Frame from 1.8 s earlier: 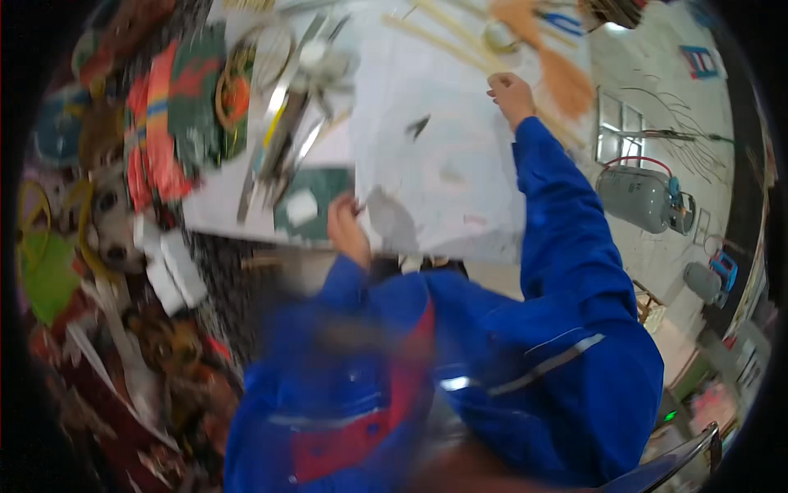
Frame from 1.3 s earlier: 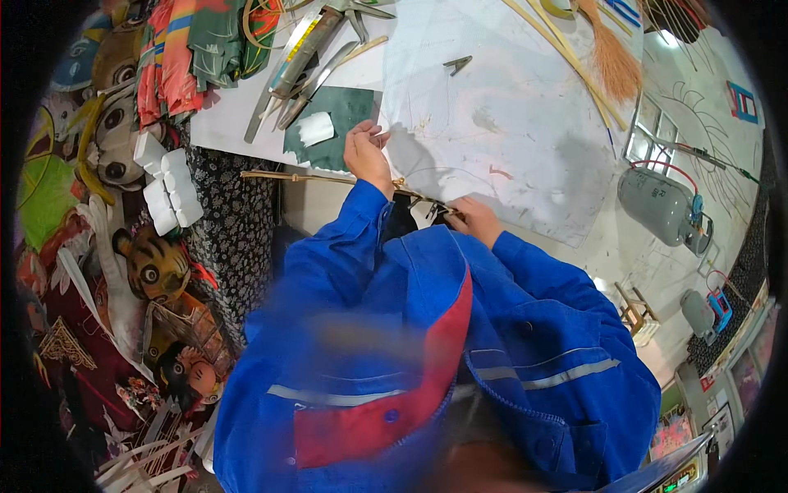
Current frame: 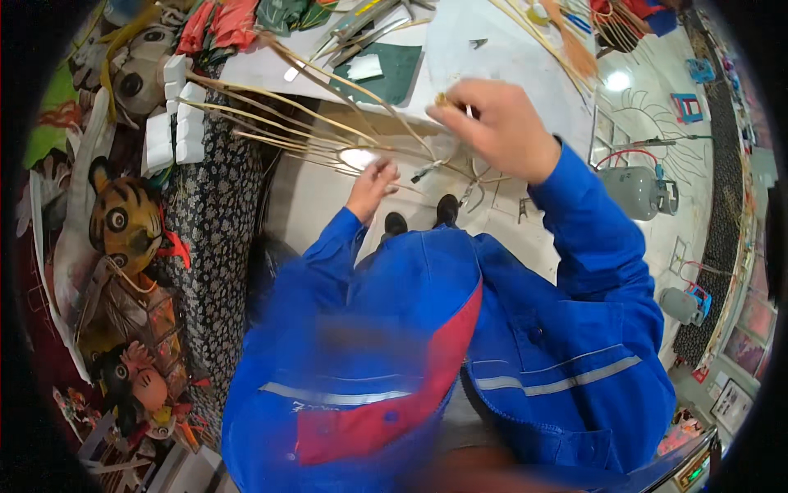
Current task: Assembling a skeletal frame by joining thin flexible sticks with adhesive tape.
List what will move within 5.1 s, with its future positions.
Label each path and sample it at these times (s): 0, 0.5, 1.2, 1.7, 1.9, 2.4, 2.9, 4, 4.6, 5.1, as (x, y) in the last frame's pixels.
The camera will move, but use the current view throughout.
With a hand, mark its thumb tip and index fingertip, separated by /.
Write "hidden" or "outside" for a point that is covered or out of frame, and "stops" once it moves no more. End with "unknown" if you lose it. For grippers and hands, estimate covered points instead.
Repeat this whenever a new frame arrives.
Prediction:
curved bamboo stick frame: (394, 166) (424, 48) hidden outside outside outside outside outside outside outside
silver metal spring clip: hidden (387, 42) hidden outside outside outside outside outside outside outside
left hand: (389, 165)/(393, 161) (360, 5)/(372, 12) unknown
right hand: (441, 112)/(452, 109) (679, 56)/(665, 56) outside outside outside outside (462, 29)/(454, 33) (559, 70)/(559, 77) (541, 63)/(540, 71) (539, 5)/(537, 10)

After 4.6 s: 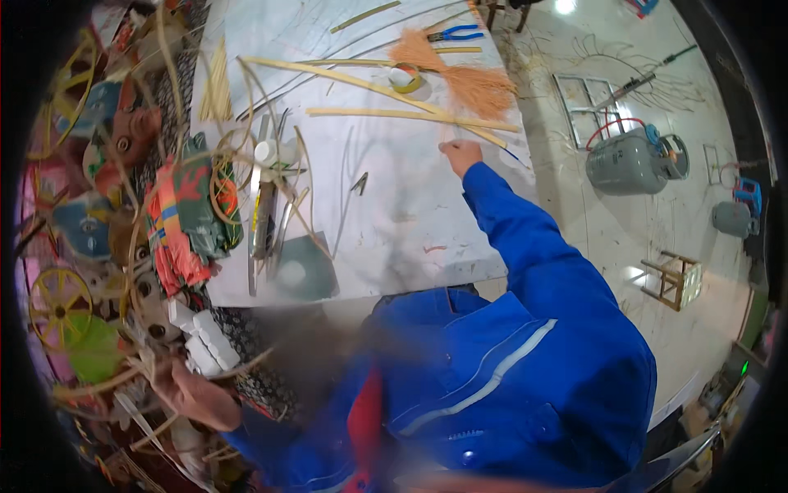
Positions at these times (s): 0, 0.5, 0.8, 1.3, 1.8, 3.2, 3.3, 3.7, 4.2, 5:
curved bamboo stick frame: (138, 302) (170, 293) (184, 280) (180, 275) (173, 279) (165, 288) (165, 284) (166, 295) (165, 297) (157, 300)
silver metal spring clip: (161, 336) (147, 289) (148, 282) (150, 269) (152, 254) (140, 267) (140, 265) (142, 273) (142, 275) (138, 287)
left hand: (171, 364)/(166, 354) (186, 312)/(176, 296) (216, 302)/(198, 277) (205, 290)/(202, 276) (193, 288)/(194, 273) (177, 289)/(180, 282) (180, 289)/(183, 283) (183, 297)/(183, 288) (188, 299)/(190, 291) (171, 305)/(174, 294)
right hand: (440, 146)/(446, 152) (326, 226)/(331, 232) (243, 273)/(252, 277) (201, 259)/(217, 270) (222, 288)/(227, 272) (369, 199)/(375, 193) (315, 217)/(321, 213) (178, 296)/(179, 282) (161, 288)/(165, 282) (432, 90)/(438, 85)

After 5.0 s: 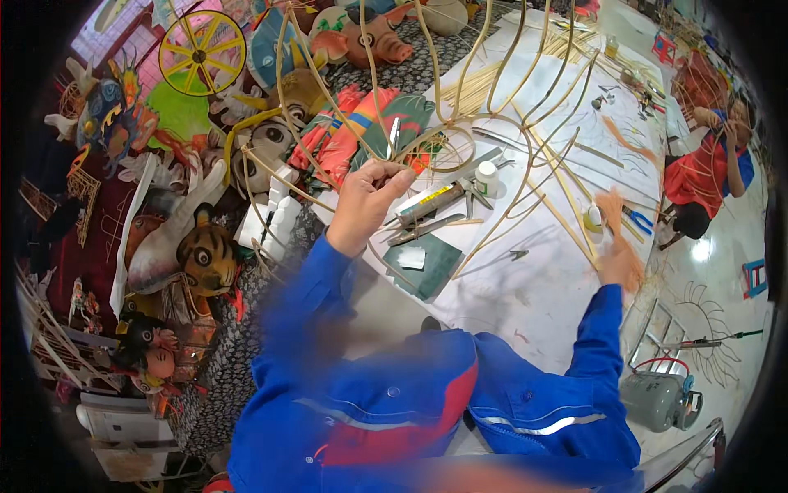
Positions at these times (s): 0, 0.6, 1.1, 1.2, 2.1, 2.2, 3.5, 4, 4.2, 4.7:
curved bamboo stick frame: (394, 160) (394, 167) (397, 171) (397, 171) (382, 180) (384, 181) (382, 184) (391, 184) (400, 189) (418, 207)
silver metal spring clip: (394, 134) (394, 144) (390, 148) (389, 148) (370, 157) (372, 158) (368, 160) (376, 160) (390, 165) (421, 186)
thin binding fiber strand: hidden (511, 242) (444, 189) (415, 176) (400, 201) (401, 204) (404, 206) (415, 191) (418, 185) hidden
left hand: (407, 176)/(406, 174) (408, 182)/(409, 181) (410, 184)/(411, 182) (410, 185)/(411, 183) (397, 193)/(398, 188) (398, 195)/(398, 189) (395, 202)/(393, 199) (395, 195)/(385, 193) (397, 196)/(385, 191) (413, 209)/(406, 203)
right hand: (614, 241)/(617, 241) (514, 241)/(509, 245) (451, 200)/(452, 194) (425, 178)/(426, 172) (405, 209)/(403, 212) (407, 212)/(403, 216) (409, 216)/(408, 216) (435, 185)/(433, 187) (439, 164)/(437, 174) (421, 144)/(433, 169)

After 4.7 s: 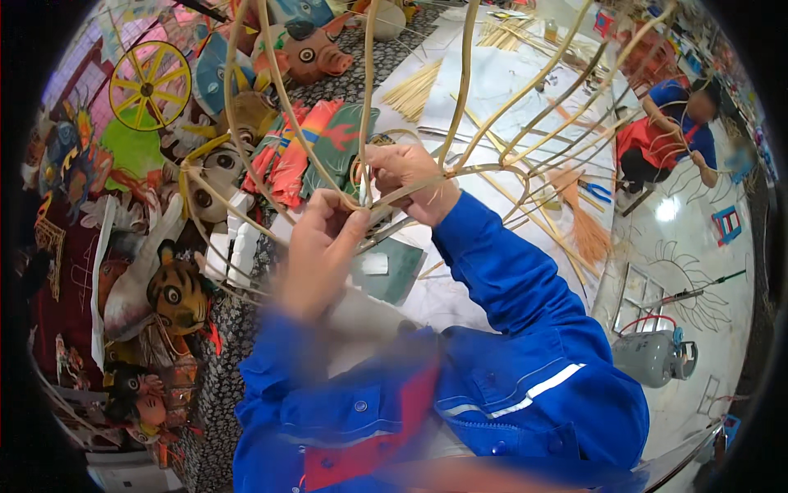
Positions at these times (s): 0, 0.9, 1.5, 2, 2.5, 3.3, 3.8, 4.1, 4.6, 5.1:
curved bamboo stick frame: (369, 210) (384, 198) (401, 216) (403, 216) (407, 220) (402, 224) (400, 221) (399, 219) (400, 222) (400, 216)
silver metal spring clip: (366, 185) (531, 284) hidden hidden hidden (524, 277) stops
thin binding fiber strand: hidden hidden (400, 218) hidden hidden (413, 228) (408, 226) (405, 225) (403, 227) (402, 235)
left hand: (365, 212)/(357, 207) (380, 202)/(379, 205) (391, 224)/(388, 215) (398, 223)/(407, 224) (404, 229)/(412, 229) (396, 230)/(393, 221) (395, 224)/(400, 223) (395, 222)/(400, 221) (394, 232)/(398, 226) (393, 227)/(396, 218)
right hand: (366, 148)/(380, 171) (535, 276)/(534, 289) (403, 213)/(397, 228) (397, 239)/(393, 248) (400, 253)/(399, 262) (425, 232)/(422, 232) (419, 230)/(416, 232) (412, 231)/(411, 232) (410, 231)/(408, 233) (412, 233)/(410, 239)

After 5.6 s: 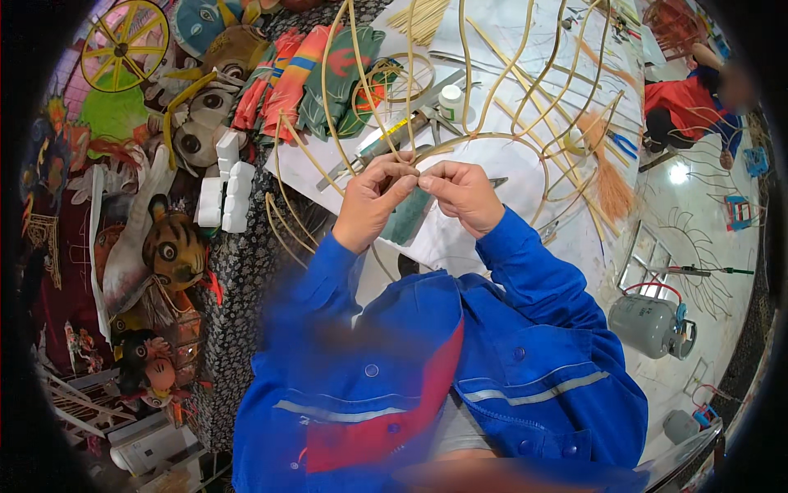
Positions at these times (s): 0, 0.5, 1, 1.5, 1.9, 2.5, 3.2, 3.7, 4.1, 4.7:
thin binding fiber strand: (417, 177) (421, 181) (426, 177) (420, 177) (433, 164) (433, 163) (417, 160) (413, 167) (415, 169) (417, 172)
left hand: (413, 182)/(416, 173) (408, 181)/(409, 175) (419, 184)/(421, 173) (418, 181)/(418, 181) (405, 168)/(408, 166) stops
right hand: (425, 179)/(421, 183) (440, 181)/(435, 184) (441, 177)/(436, 180) (429, 187)/(428, 177) (446, 176)/(443, 173) (448, 173)/(447, 167) (428, 161)/(428, 155) (420, 174)/(418, 177) (420, 172)/(419, 177) (426, 177)/(424, 176)

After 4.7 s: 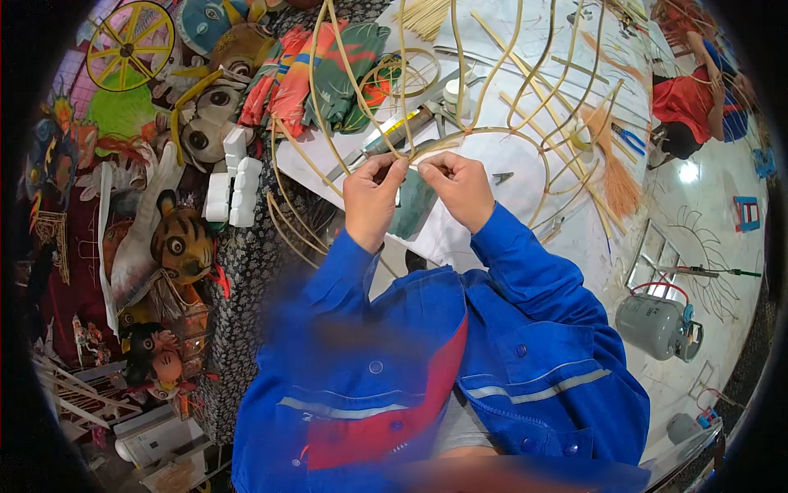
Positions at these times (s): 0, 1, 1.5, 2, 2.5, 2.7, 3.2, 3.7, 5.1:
curved bamboo stick frame: (409, 157) (394, 160) (393, 171) (392, 170) (389, 167) (386, 169) (378, 176) (377, 176) (383, 161)
thin binding fiber strand: (415, 165) (403, 155) (396, 187) (395, 186) (390, 181) (391, 180) (387, 182) (390, 180) hidden
left hand: (406, 163)/(404, 160) (388, 166)/(389, 162) (388, 175)/(391, 169) (386, 176)/(388, 169) (381, 173)/(385, 168) (377, 173)/(383, 169) (369, 181)/(376, 177) (370, 184)/(372, 177) (377, 168)/(378, 166)
right hand: (423, 169)/(423, 169) (416, 153)/(411, 156) (403, 196)/(403, 188) (403, 198)/(403, 188) (395, 194)/(394, 186) (400, 193)/(397, 187) (399, 194)/(399, 185) (403, 186)/(407, 185) (569, 226)/(575, 225)

